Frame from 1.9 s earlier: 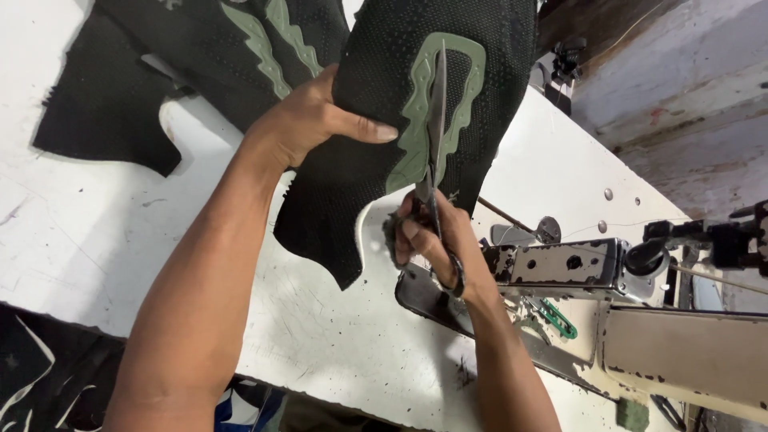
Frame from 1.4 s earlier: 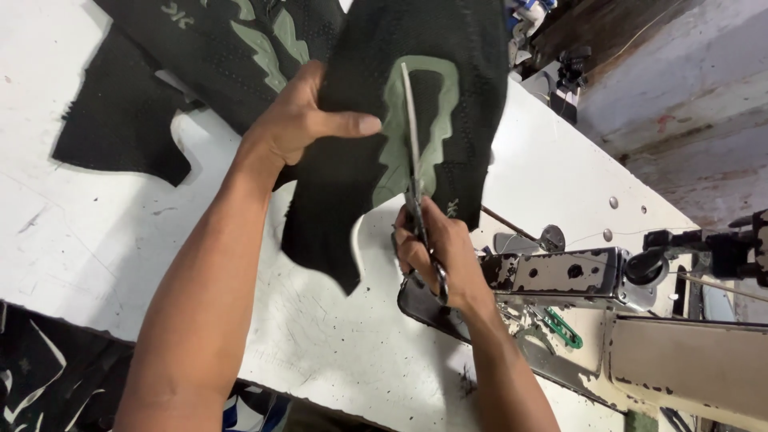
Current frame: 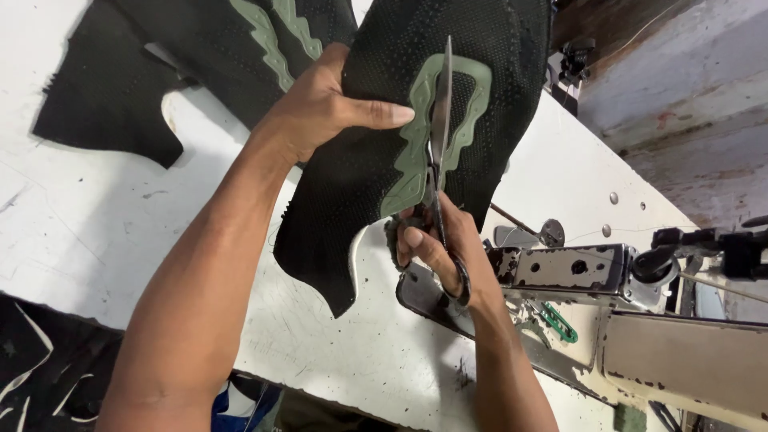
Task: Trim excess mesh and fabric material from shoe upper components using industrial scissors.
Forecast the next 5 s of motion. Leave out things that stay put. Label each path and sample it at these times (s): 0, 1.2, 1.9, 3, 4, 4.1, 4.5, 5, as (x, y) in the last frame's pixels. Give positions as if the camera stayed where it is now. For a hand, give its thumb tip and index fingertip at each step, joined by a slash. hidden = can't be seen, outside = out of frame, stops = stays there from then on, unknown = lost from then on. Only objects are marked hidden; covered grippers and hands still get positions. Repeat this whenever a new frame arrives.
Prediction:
large metal scissors: (434, 186) (435, 180) (438, 178) (438, 155) (436, 102) (408, 116) (438, 78) (419, 84)
black shoe upper with green trim: (420, 126) (431, 134) (427, 131) (426, 124) (422, 114) (413, 103) (429, 124) (420, 111)
left hand: (400, 120)/(403, 74) (411, 116)/(410, 80) (415, 111)/(393, 116) (415, 119)/(412, 110) (386, 88)/(394, 51) (371, 75)/(376, 40) (399, 87)/(402, 41) (369, 58)/(365, 16)
right hand: (408, 231)/(406, 220) (406, 217)/(405, 201) (412, 222)/(401, 199) (408, 198)/(412, 158) (380, 195)/(392, 135) (380, 195)/(395, 149) (374, 196)/(379, 157) (377, 177)/(373, 176)

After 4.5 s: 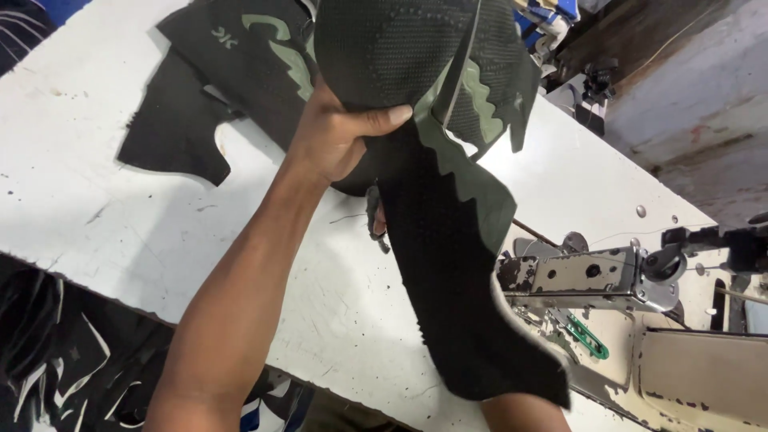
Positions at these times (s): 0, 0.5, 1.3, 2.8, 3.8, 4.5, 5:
large metal scissors: (442, 102) (423, 109) (452, 106) (427, 173) (416, 164) (422, 117) (426, 111)
black shoe upper with green trim: (432, 144) (424, 133) (463, 120) (449, 200) (454, 185) (425, 123) (428, 115)
left hand: (403, 114)/(403, 73) (376, 90)/(371, 55) (387, 104)/(386, 64) (394, 161)/(403, 132) (387, 148)/(396, 118) (374, 112)/(380, 77) (393, 125)/(394, 75)
right hand: (388, 212)/(392, 177) (389, 195)/(386, 194) (416, 195)/(410, 203) (406, 260)/(410, 259) (385, 247)/(383, 253) (392, 209)/(388, 213) (382, 209)/(377, 217)

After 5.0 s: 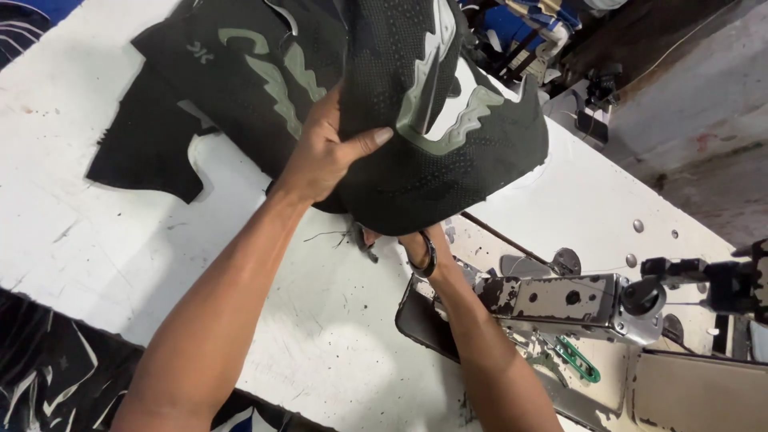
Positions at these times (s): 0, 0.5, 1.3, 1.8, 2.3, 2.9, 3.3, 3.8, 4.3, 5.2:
large metal scissors: (426, 120) (408, 115) (399, 108) (409, 122) (428, 123) (424, 127) (422, 125) (433, 139) stops
black shoe upper with green trim: (426, 126) (411, 114) (386, 113) (386, 122) (398, 122) (397, 126) (401, 124) (403, 138) (403, 141) (406, 149)
left hand: (390, 136)/(391, 85) (374, 116)/(370, 78) (365, 104)/(358, 81) (364, 111)/(359, 89) (386, 118)/(381, 105) (373, 114)/(367, 99) (373, 114)/(367, 103) (372, 122)/(371, 96) (379, 129)/(388, 101) (374, 130)/(366, 98)
right hand: (381, 218)/(375, 226) (385, 218)/(381, 222) (377, 221)/(374, 233) (390, 231)/(389, 240) (420, 222)/(415, 225) (403, 223)/(397, 212) (404, 222)/(399, 208) (439, 254)/(435, 240) (434, 252)/(432, 236) (467, 268)/(468, 244)

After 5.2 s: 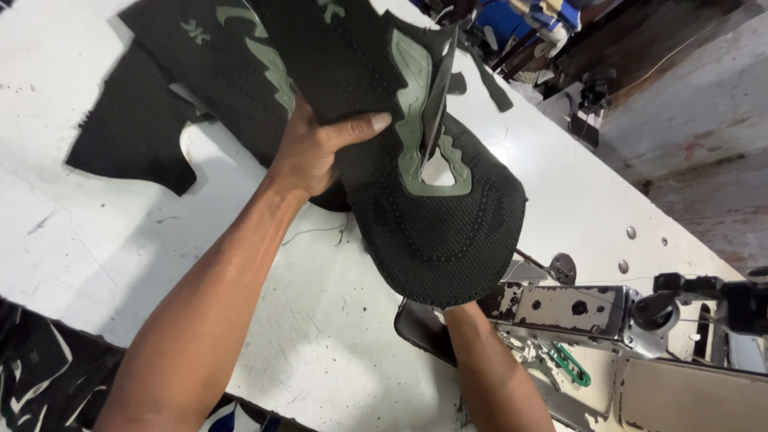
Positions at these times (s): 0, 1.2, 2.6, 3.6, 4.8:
large metal scissors: (432, 138) (439, 144) (469, 237) (473, 228) (457, 281)
black shoe upper with green trim: (414, 150) (411, 145) (401, 178) (398, 183) (412, 127)
left hand: (381, 129)/(374, 94) (384, 132)/(390, 93) (408, 136)/(448, 131) (420, 141)/(446, 157) (400, 105)/(398, 90)
right hand: (465, 269)/(465, 245) (396, 212)/(411, 166) (455, 286)/(446, 270) (450, 262)/(442, 244) (440, 307)/(430, 301)

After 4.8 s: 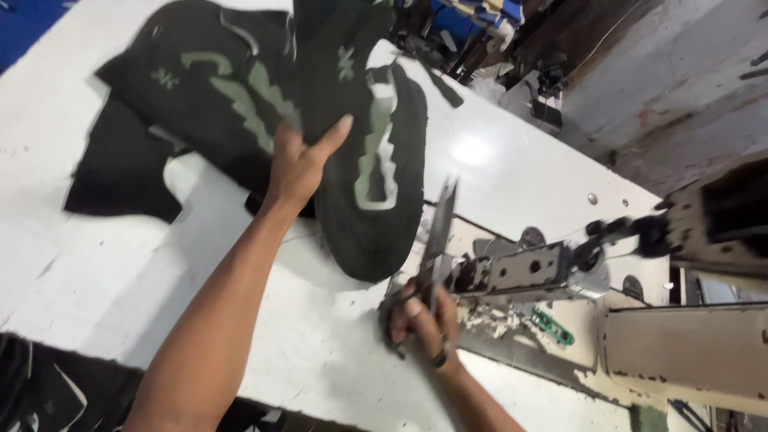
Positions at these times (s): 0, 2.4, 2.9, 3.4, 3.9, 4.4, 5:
large metal scissors: (428, 274) (451, 241) (454, 247) (451, 265) (453, 268) (439, 260) (437, 246)
black shoe upper with green trim: (228, 102) (228, 102) (228, 102) (228, 102) (228, 102) (295, 106) (333, 68)
black fabric scrap strip: (444, 88) (444, 88) (444, 88) (447, 73) (465, 88) stops
right hand: (415, 299)/(408, 296) (442, 257)/(421, 258) (435, 264)/(427, 266) (432, 293)/(428, 301) (435, 284)/(428, 287) (420, 284)/(414, 286) (420, 270)/(415, 276)

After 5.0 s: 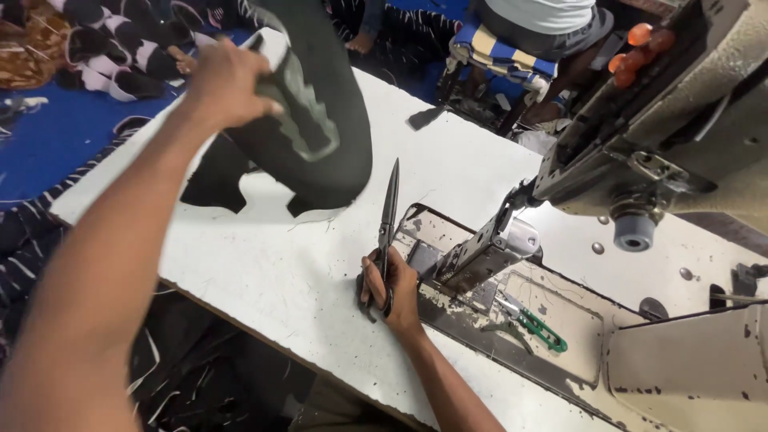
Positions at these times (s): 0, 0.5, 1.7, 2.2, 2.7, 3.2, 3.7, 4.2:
large metal scissors: (385, 240) (387, 254) (388, 252) (391, 259) (389, 257) (389, 259) (405, 219) (392, 214)
black shoe upper with green trim: (306, 108) (300, 215) (335, 139) (313, 116) (314, 98) (323, 105) (316, 113) (304, 97)
left hand: (276, 117)/(263, 81) (308, 208)/(298, 212) (322, 169)/(306, 141) (313, 140)/(319, 125) (324, 157)/(332, 146) (340, 169)/(345, 157) (345, 173)/(350, 154) (341, 161)/(347, 142)
right hand: (366, 259)/(367, 268) (359, 272)/(365, 274) (368, 262)/(367, 267) (368, 285)/(368, 289) (363, 282)/(368, 283) (364, 282)/(372, 282) (387, 244)/(383, 245) (379, 242)/(372, 236)

